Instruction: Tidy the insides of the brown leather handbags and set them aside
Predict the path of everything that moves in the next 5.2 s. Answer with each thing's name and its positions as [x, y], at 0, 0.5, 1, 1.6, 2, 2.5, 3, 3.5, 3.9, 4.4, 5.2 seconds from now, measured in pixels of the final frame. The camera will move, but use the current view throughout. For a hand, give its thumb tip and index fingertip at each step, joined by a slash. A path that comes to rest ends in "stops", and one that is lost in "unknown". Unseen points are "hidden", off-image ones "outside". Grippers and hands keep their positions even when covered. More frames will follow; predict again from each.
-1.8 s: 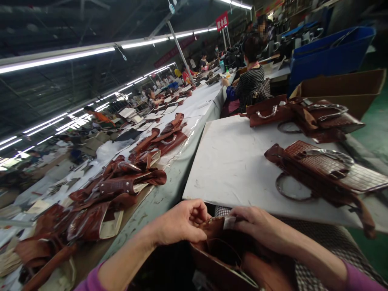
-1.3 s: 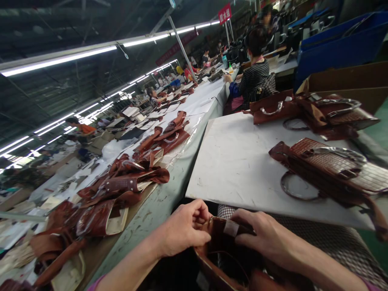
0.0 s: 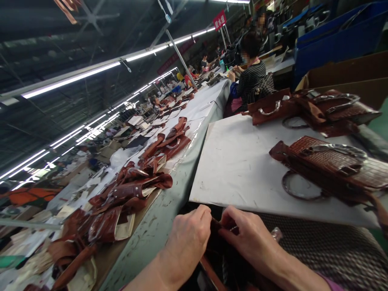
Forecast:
left hand: [204, 221]/[211, 226] [205, 229]/[211, 232] [208, 229]/[215, 227] [206, 228]/[217, 212] [205, 228]/[217, 224] [209, 232]/[216, 235] [210, 228]/[216, 236] [211, 226]/[216, 235] [209, 225]/[212, 235] [213, 222]/[207, 222] [214, 220]/[205, 217]
right hand: [226, 230]/[225, 229] [226, 229]/[224, 225] [226, 226]/[215, 226] [219, 222]/[216, 224] [221, 226]/[219, 232] [222, 225]/[223, 231] [224, 222]/[224, 231] [230, 223]/[226, 229] [227, 223]/[224, 227] [227, 226]/[224, 226] [224, 223]/[223, 230]

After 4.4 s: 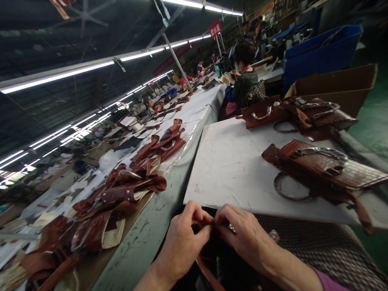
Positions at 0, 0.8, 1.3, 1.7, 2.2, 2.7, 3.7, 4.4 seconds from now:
brown leather handbag: [229, 271] [230, 269] [231, 266] [231, 265] [232, 265] [232, 265] [232, 267] [232, 263]
left hand: [208, 224]/[202, 224] [210, 222]/[201, 219] [209, 226]/[214, 230] [208, 224]/[212, 228] [212, 221]/[215, 223] [210, 221]/[211, 225] [209, 218]/[216, 224] [207, 233]/[207, 225]
right hand: [223, 228]/[220, 228] [219, 225]/[218, 232] [219, 220]/[214, 228] [227, 235]/[226, 238] [227, 231]/[225, 236] [225, 230]/[230, 239] [224, 230]/[232, 242] [225, 227]/[216, 223]

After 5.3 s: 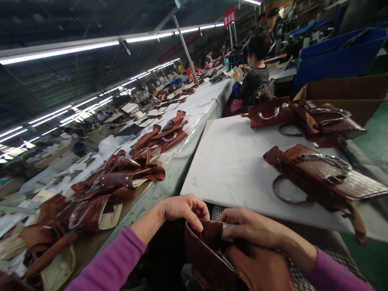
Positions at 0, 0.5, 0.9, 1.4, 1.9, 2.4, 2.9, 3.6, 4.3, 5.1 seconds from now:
left hand: [203, 234]/[207, 226] [205, 227]/[208, 221] [210, 226]/[212, 222] [210, 225]/[211, 223] [211, 225]/[211, 223] [209, 226]/[209, 220] [210, 224]/[207, 218] [207, 218]/[205, 222] [202, 215]/[205, 220] [204, 220]/[207, 223]
right hand: [224, 235]/[221, 232] [221, 228]/[221, 227] [225, 223]/[224, 220] [220, 219]/[222, 226] [225, 215]/[222, 219] [230, 223]/[226, 216] [224, 222]/[227, 229] stops

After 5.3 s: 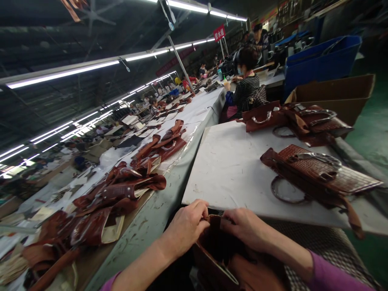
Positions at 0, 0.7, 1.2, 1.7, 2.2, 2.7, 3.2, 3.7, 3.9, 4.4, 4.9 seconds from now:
brown leather handbag: [235, 259] [238, 257] [238, 257] [241, 261] [243, 263] [241, 263] [243, 258] [241, 253] [242, 258] [242, 263] [233, 260]
left hand: [203, 221]/[208, 220] [203, 221]/[206, 224] [203, 225]/[206, 226] [206, 230]/[207, 232] [205, 231]/[205, 234] [203, 236]/[204, 238] [205, 230]/[206, 230] [208, 224]/[210, 223] [209, 223]/[211, 224] [215, 220]/[217, 221] [208, 226]/[215, 227]
right hand: [223, 222]/[226, 231] [222, 229]/[215, 223] [211, 218]/[216, 223] [214, 216]/[219, 220] [212, 216]/[219, 221] [212, 216]/[214, 222] [211, 215]/[212, 220] [220, 196]/[219, 216] [236, 235]/[233, 222] [262, 248]/[255, 232] [229, 231]/[223, 228]

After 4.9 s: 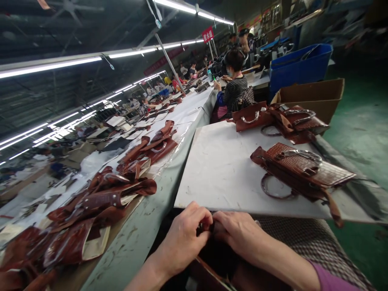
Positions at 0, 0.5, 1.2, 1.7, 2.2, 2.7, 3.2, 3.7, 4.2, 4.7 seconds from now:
left hand: [201, 232]/[208, 232] [202, 224]/[204, 230] [202, 229]/[203, 231] [195, 229]/[199, 226] [199, 227]/[202, 233] [199, 225]/[201, 232] [199, 227]/[200, 234] [201, 226]/[195, 219] [204, 227]/[194, 220] [206, 224]/[196, 218]
right hand: [223, 234]/[216, 231] [223, 229]/[218, 235] [215, 225]/[210, 226] [212, 227]/[209, 231] [213, 227]/[210, 229] [214, 227]/[211, 230] [215, 228]/[212, 229] [216, 228]/[213, 228] [217, 228]/[210, 206] [210, 232]/[212, 237]

